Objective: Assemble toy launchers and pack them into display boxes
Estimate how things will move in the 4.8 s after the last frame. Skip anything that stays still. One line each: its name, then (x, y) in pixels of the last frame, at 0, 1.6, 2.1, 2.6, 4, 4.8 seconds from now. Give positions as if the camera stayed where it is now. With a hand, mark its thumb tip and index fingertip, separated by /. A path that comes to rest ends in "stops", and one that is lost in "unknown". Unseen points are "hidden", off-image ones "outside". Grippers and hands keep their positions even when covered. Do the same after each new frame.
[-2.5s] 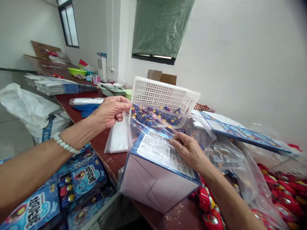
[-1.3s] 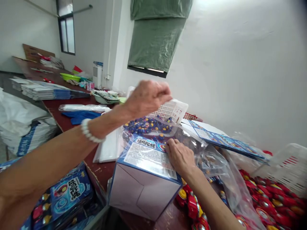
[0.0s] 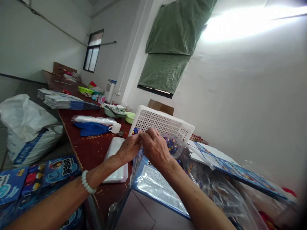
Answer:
filled blue display box: (153, 199) (153, 199) (153, 199) (141, 200) (160, 200) (160, 200)
clear plastic wrapping bag: (153, 163) hidden hidden (166, 164) (166, 159) (167, 165)

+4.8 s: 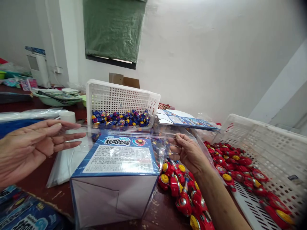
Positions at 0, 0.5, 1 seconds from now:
clear plastic wrapping bag: (125, 137) (121, 158) (119, 167)
right hand: (174, 136)/(176, 137) (177, 166)/(174, 167) (157, 183)/(147, 177)

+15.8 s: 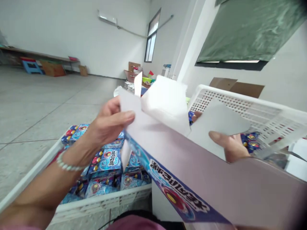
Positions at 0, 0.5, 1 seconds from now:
folding display carton with light blue panel: (192, 163) (174, 181) (190, 203)
left hand: (136, 115)/(137, 110) (136, 174)/(145, 156) (170, 188)/(157, 185)

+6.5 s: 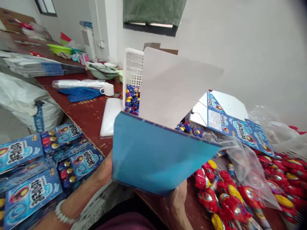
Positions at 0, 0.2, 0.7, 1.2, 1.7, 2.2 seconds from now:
folding display carton with light blue panel: (161, 134) (156, 131) (156, 132) (152, 134) (148, 139) (145, 141)
left hand: (120, 146)/(130, 150) (120, 144)/(126, 142) (129, 149)/(124, 134) (121, 149)/(123, 137) (125, 147)/(124, 136) (126, 142)/(126, 134)

